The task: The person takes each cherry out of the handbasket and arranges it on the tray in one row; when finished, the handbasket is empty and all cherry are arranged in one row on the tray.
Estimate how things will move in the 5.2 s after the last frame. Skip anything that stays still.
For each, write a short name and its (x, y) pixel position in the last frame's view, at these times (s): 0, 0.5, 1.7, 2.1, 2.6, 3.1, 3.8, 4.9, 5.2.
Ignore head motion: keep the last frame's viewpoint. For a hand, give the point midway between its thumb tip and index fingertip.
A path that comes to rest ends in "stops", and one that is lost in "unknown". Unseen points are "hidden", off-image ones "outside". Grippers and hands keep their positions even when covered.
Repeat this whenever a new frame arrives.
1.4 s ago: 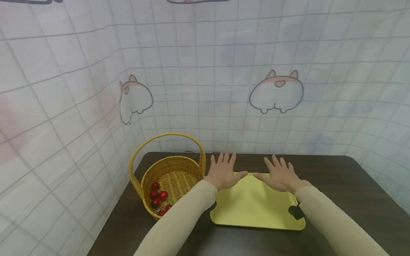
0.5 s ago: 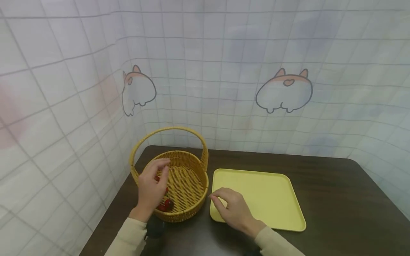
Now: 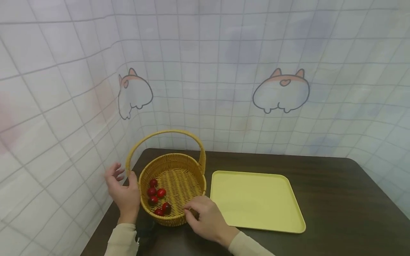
red cherry: (166, 207) (166, 207) (168, 201) (181, 191) (206, 185) (218, 194) (214, 194) stops
left hand: (128, 166) (146, 173) stops
right hand: (184, 206) (181, 201) (168, 200) (178, 189) (205, 183) (216, 191) (213, 192) (217, 187) (213, 180)

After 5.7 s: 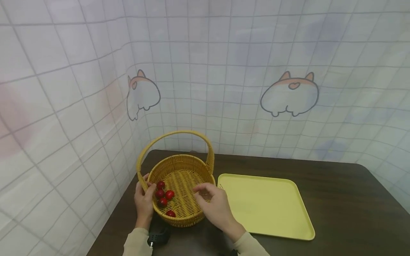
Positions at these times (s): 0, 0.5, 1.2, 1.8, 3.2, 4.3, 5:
red cherry: (170, 214) (170, 214) (171, 214) (173, 207) (216, 189) (236, 197) (233, 198)
right hand: (193, 190) (174, 205) (173, 213) (173, 206) (213, 187) (232, 194) (230, 195)

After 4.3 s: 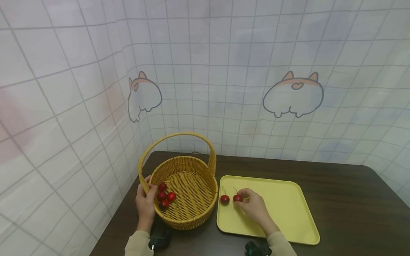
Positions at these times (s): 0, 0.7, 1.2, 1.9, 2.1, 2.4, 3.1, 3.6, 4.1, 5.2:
right hand: (234, 197) (232, 197) (232, 197) (211, 184) (193, 187) (171, 199) (166, 206) (169, 204) (165, 203) (172, 205)

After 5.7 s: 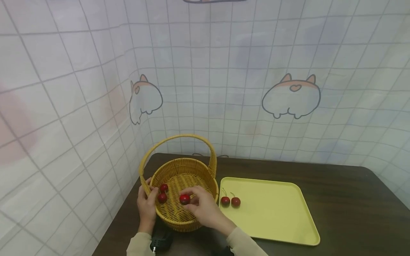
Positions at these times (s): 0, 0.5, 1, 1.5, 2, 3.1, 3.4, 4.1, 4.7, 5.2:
red cherry: (184, 199) (198, 195) (224, 195) (245, 198) (249, 201) (246, 202) stops
red cherry: (171, 197) (171, 197) (171, 197) (171, 197) (171, 197) (171, 197) (171, 197) (171, 197) (198, 198) (196, 199)
right hand: (183, 197) (195, 192) (220, 194) (241, 196) (246, 199) (243, 199) (243, 192) (201, 188) (198, 194) (198, 197)

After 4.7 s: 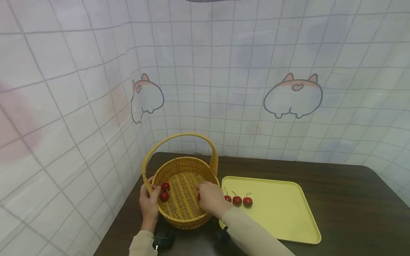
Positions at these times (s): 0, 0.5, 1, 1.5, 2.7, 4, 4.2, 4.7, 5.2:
red cherry: (200, 197) (197, 198) (195, 201) (193, 191) (241, 198) (258, 203) stops
right hand: (200, 193) (199, 196) (195, 199) (191, 189) (238, 196) (256, 199) (256, 200) (255, 200) (259, 196)

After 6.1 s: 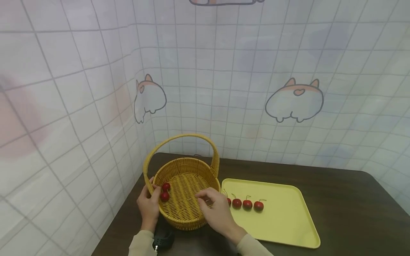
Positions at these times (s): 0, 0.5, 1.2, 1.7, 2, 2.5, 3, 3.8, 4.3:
red cherry: (165, 197) (165, 197) (165, 197) (164, 197) (164, 197) (165, 203) (167, 207) (185, 196) (197, 193)
right hand: (196, 195) (180, 190) (169, 194) (166, 199) (166, 198) (167, 201) (168, 206) (184, 192) (195, 191)

